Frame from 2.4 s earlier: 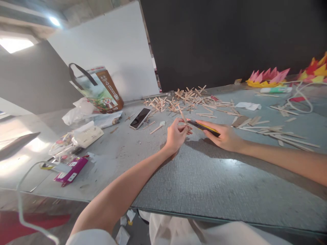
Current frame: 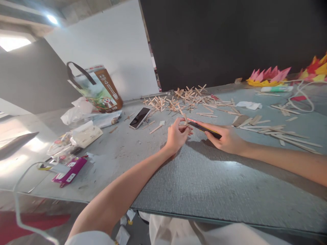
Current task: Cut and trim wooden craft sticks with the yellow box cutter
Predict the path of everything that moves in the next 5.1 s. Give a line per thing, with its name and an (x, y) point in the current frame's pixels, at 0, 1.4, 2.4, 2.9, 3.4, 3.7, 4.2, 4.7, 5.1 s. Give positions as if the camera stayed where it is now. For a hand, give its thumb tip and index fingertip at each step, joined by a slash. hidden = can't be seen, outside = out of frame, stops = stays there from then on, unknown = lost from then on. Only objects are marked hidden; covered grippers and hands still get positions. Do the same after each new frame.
yellow box cutter: (206, 130) (210, 122) (203, 130) (204, 131) (204, 131) (205, 129) (202, 130) stops
wooden craft stick: (185, 120) (189, 123) (184, 120) (184, 120) (184, 118) (184, 119) (189, 116) stops
left hand: (190, 128)/(188, 123) (192, 129)/(189, 115) (188, 129)/(183, 115) (188, 129)/(182, 112) (188, 129)/(187, 118) (189, 127)/(186, 119) (192, 124)/(190, 124) (191, 125)/(189, 124) (191, 126)/(191, 126)
right hand: (207, 133)/(196, 122) (209, 123)/(203, 111) (204, 133)/(192, 123) (204, 133)/(192, 122) (204, 133)/(193, 122) (205, 132)/(194, 120) (205, 133)/(194, 122) (204, 133)/(194, 122) (204, 134)/(194, 125)

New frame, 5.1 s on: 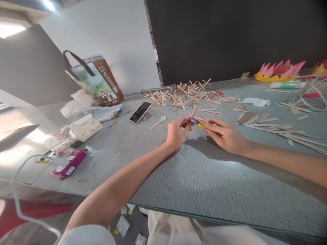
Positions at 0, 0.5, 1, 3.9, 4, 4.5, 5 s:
yellow box cutter: (204, 127) (206, 124) (214, 115) (211, 127) (209, 127) (204, 126) (204, 119)
wooden craft stick: (194, 113) (195, 114) (188, 121) (181, 122) (180, 122) (183, 120) (186, 121)
left hand: (193, 123)/(193, 122) (192, 119)/(193, 121) (191, 122)/(189, 122) (190, 119)/(183, 122) (189, 118)/(182, 123) (190, 119)/(183, 122) (192, 119)/(185, 118)
right hand: (207, 132)/(196, 121) (209, 128)/(198, 118) (213, 119)/(208, 113) (210, 192)/(209, 197) (207, 130)/(204, 143) (199, 126)/(203, 126) (202, 121)/(202, 120)

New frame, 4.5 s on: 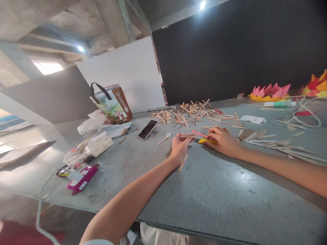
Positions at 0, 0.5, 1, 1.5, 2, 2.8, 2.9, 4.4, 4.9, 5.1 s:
yellow box cutter: (207, 142) (206, 135) (205, 137) (205, 138) (206, 139) (206, 141) (206, 141) hidden hidden hidden
wooden craft stick: (187, 136) (190, 137) (189, 134) (192, 135) (193, 136) (194, 138) (194, 138) (191, 133) stops
left hand: (194, 136)/(188, 138) (195, 136)/(189, 134) (196, 140)/(187, 127) (197, 144)/(194, 129) (197, 143)/(195, 128) (195, 147)/(198, 132) (195, 146)/(197, 131) (197, 141)/(190, 129) stops
right hand: (203, 142)/(206, 141) (205, 137)/(205, 136) (206, 139)/(202, 137) (207, 139)/(199, 136) (209, 139)/(198, 137) stops

